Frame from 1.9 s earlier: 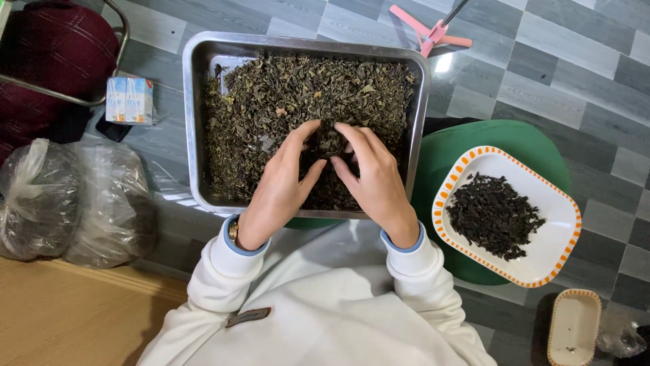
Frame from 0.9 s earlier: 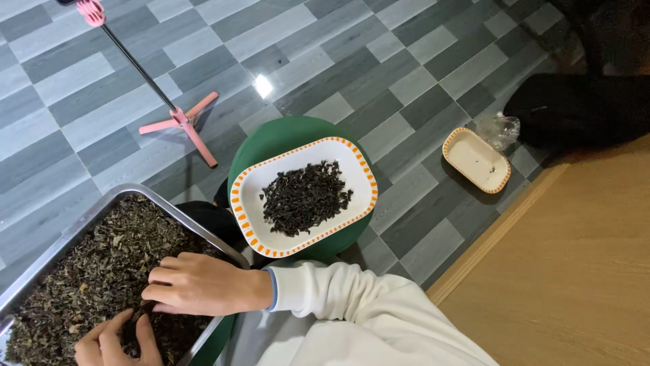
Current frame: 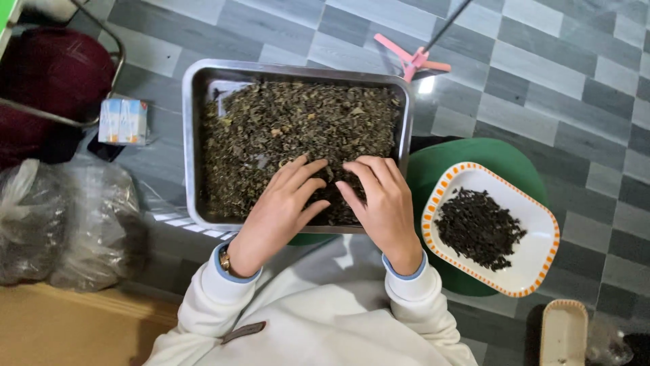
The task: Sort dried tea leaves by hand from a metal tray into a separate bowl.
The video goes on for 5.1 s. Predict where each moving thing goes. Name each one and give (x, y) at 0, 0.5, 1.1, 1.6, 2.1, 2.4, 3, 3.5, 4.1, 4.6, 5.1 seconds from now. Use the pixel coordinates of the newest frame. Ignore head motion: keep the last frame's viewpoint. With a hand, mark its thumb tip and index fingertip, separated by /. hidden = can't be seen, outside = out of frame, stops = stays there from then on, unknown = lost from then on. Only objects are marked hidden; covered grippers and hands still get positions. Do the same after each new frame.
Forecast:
pile of greenish dried tea leaves: (302, 137) (305, 140) (322, 137) (325, 137) (318, 132) (311, 138) (304, 135) (304, 134) (293, 127) (292, 124) (297, 126)
left hand: (327, 200)/(323, 184) (289, 189)/(326, 164) (295, 144)/(262, 84) (327, 180)/(324, 109) (331, 180)/(357, 155) (307, 177)/(274, 127) (331, 184)/(304, 134) (310, 177)/(302, 128) (299, 168)/(304, 140) (299, 175)/(302, 155) (297, 168)/(301, 165)
right hand: (337, 180)/(343, 169) (344, 182)/(343, 171) (349, 190)/(351, 175) (342, 189)/(346, 175) (342, 190)/(346, 174) (339, 194)/(343, 176) (336, 194)/(340, 178) (333, 191)/(337, 175) (313, 181)/(320, 171) (319, 175)/(324, 172) (350, 171)/(356, 167)

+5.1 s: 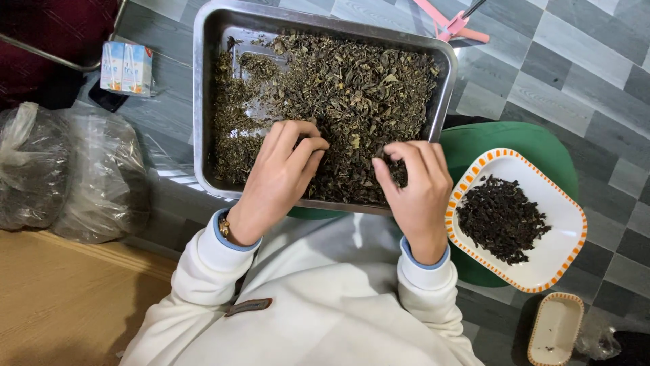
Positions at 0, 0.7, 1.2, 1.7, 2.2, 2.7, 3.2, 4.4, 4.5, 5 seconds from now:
small dark tea leaf: hidden (338, 157) (358, 171) (358, 181) (357, 193) (358, 207) (384, 206) hidden hidden hidden
left hand: (321, 148)/(328, 145) (323, 151)/(332, 147) (345, 172)/(354, 163) (352, 180)/(357, 179) (352, 189)/(352, 189) (352, 206)/(352, 206) (316, 161)/(321, 159) (316, 175)/(313, 163) (316, 172)/(316, 162) (321, 175)/(322, 153)
right hand: (378, 156)/(386, 152) (344, 158)/(346, 161) (360, 173)/(367, 173) (360, 180)/(364, 177) (361, 188)/(361, 190) (363, 198)/(363, 202) (393, 201)/(391, 202) (354, 194)/(361, 187) (351, 189)/(359, 181) (345, 181)/(357, 165)

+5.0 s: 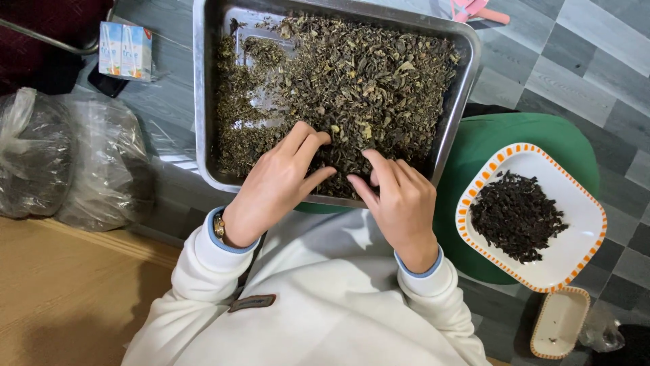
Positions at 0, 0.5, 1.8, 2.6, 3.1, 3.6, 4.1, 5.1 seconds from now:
small dark tea leaf: hidden hidden (340, 157) (351, 168) (431, 198) hidden hidden hidden
left hand: (327, 165)/(328, 142) (329, 162)/(335, 135) (331, 156)/(335, 153) (346, 164)/(347, 166) (351, 155)/(346, 146) (362, 145)/(373, 126) (351, 139)/(367, 130) (341, 159)/(338, 144)
right hand: (352, 171)/(365, 155) (358, 166)/(371, 142) (343, 161)/(347, 154) (355, 165)/(355, 168) (438, 199)/(439, 196) (506, 226)/(523, 220) (390, 170)/(403, 158) (371, 155)/(381, 150)

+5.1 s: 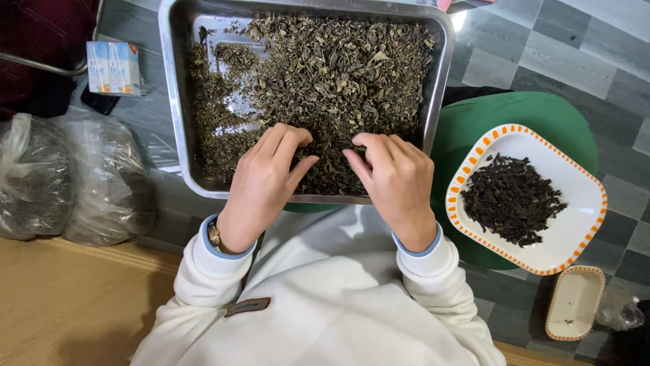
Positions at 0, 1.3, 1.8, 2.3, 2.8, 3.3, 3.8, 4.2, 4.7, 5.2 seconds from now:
small dark tea leaf: hidden (347, 151) (366, 176) hidden hidden hidden hidden hidden hidden hidden
small dark tea leaf: hidden hidden hidden (320, 158) (330, 168) (366, 186) hidden hidden hidden hidden
left hand: (316, 154)/(311, 139) (312, 145)/(319, 144) (321, 152)/(328, 148) (319, 163)/(315, 157) (329, 163)/(329, 160) (359, 190)/(368, 183) (323, 159)/(312, 129) (315, 148)/(316, 127) (317, 140)/(318, 126) (331, 139)/(331, 118)
right hand: (348, 147)/(356, 141) (354, 145)/(354, 151) (375, 169)/(376, 171) (525, 209)/(541, 200) (327, 173)/(334, 160) (367, 183)/(370, 186) (516, 198)/(527, 202) (407, 183)/(423, 165) (352, 135)/(367, 110) (336, 134)/(340, 116)

